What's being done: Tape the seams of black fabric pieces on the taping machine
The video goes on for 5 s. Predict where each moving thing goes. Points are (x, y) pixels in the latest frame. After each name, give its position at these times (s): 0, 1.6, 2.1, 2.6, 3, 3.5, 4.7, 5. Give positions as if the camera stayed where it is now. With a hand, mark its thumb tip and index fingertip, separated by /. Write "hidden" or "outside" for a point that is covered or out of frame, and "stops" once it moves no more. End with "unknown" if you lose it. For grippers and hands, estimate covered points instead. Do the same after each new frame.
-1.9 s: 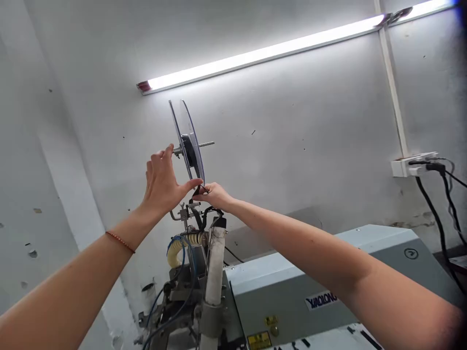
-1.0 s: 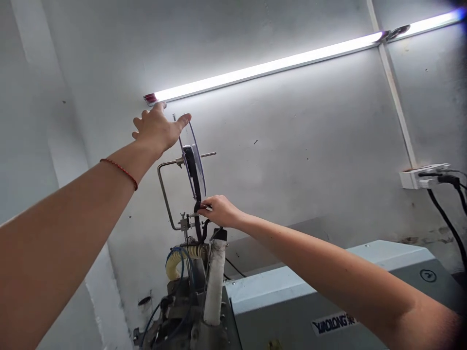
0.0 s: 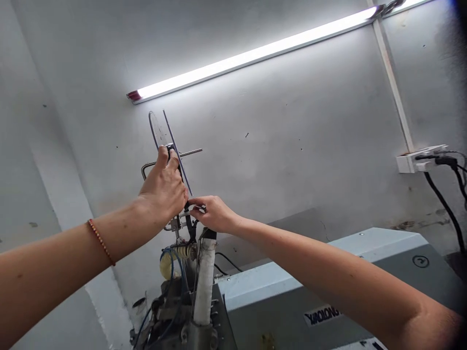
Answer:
clear reel of black seam tape: (171, 156) (183, 190) stops
small metal thread snips: (199, 208) outside outside outside outside outside outside outside
right hand: (193, 211)/(185, 209) outside outside outside outside outside outside outside

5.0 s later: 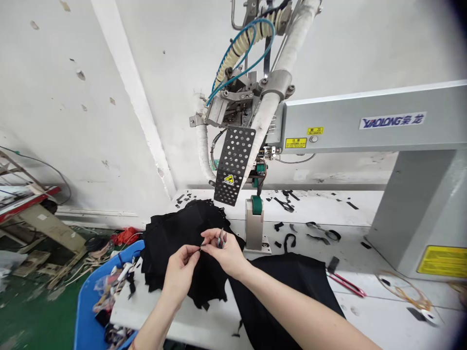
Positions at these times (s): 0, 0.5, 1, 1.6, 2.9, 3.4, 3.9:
small metal thread snips: (220, 240) (210, 297) (201, 281) outside hidden (370, 267) (266, 185)
black fabric piece with seam: (206, 274) (198, 281) (201, 279) (218, 258) hidden (333, 317) (299, 274)
strip of black seam tape: hidden (190, 280) (185, 278) (245, 292) hidden hidden hidden
left hand: (202, 250)/(203, 250) (201, 260)/(196, 272) (191, 251)/(186, 263) (205, 236)/(200, 245) unknown
right hand: (202, 248)/(202, 238) (196, 289)/(188, 296) (191, 277)/(183, 283) outside unknown

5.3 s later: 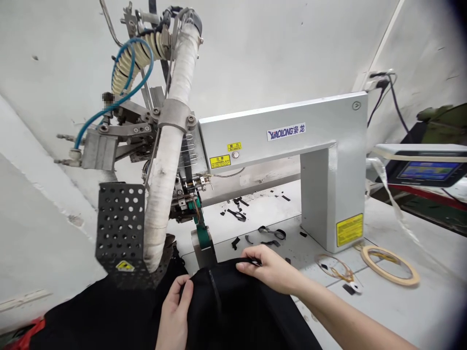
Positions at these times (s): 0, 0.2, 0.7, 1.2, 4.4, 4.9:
small metal thread snips: (252, 261) (238, 242) (214, 225) (224, 230) (210, 238) (203, 227)
left hand: (194, 276)/(192, 280) (197, 283)/(196, 283) (194, 287)/(196, 290) (196, 289)/(198, 293) unknown
right hand: (238, 265)/(247, 274) (221, 242)/(223, 239) (207, 225)/(206, 226) (210, 225)/(208, 227) (201, 227)/(199, 232) (195, 227)/(197, 229)

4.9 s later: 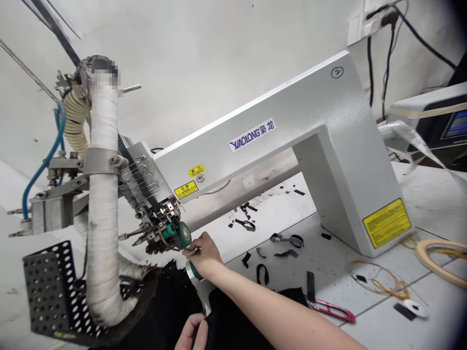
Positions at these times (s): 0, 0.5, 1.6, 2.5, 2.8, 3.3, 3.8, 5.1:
small metal thread snips: (194, 251) (200, 236) (219, 242) (211, 238) (212, 243) (216, 251) (199, 247) (222, 237)
black fabric piece with seam: hidden (228, 336) (199, 292) (192, 282) (195, 286) (200, 297) (200, 307) (198, 287)
right hand: (186, 252)/(187, 255) (195, 239)/(198, 239) (204, 248)/(213, 252) (196, 241)/(206, 248) (198, 245)/(207, 252) (201, 253)/(206, 259) (183, 251)/(189, 250) (207, 246)/(215, 246)

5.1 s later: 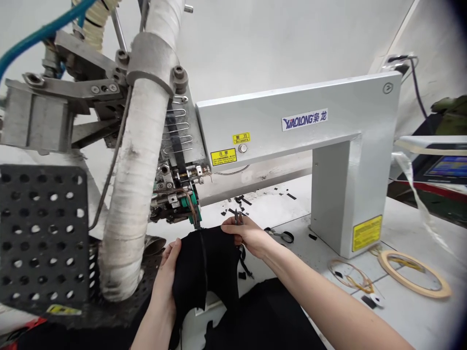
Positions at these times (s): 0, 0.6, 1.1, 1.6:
small metal thread snips: (238, 220) (231, 212) (233, 210) (216, 182)
black fabric piece with seam: (206, 267) (202, 260) (206, 257) (199, 258)
left hand: (184, 238)/(183, 244) (176, 232)/(176, 238) (177, 233)/(175, 241) (182, 233)/(179, 240)
right hand: (221, 226)/(226, 228) (214, 220)/(221, 223) (215, 216)/(224, 220) (205, 171)/(197, 168)

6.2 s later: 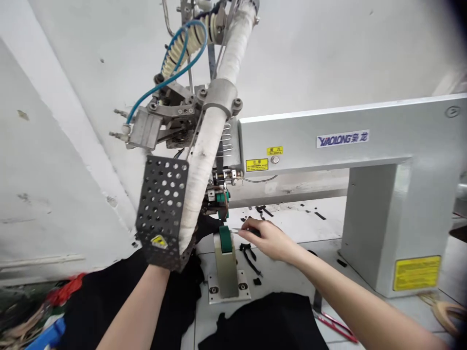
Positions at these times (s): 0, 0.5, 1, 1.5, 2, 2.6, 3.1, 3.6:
small metal thread snips: (249, 230) (242, 324) (177, 346) outside outside (317, 266) (234, 218) hidden
black fabric piece with seam: hidden (142, 314) outside outside (174, 309) (181, 294) (222, 321) (243, 344)
right hand: (239, 231)/(242, 236) (225, 331)/(228, 331) outside outside outside (319, 267)/(314, 262) (221, 223)/(228, 219) (252, 275)/(239, 274)

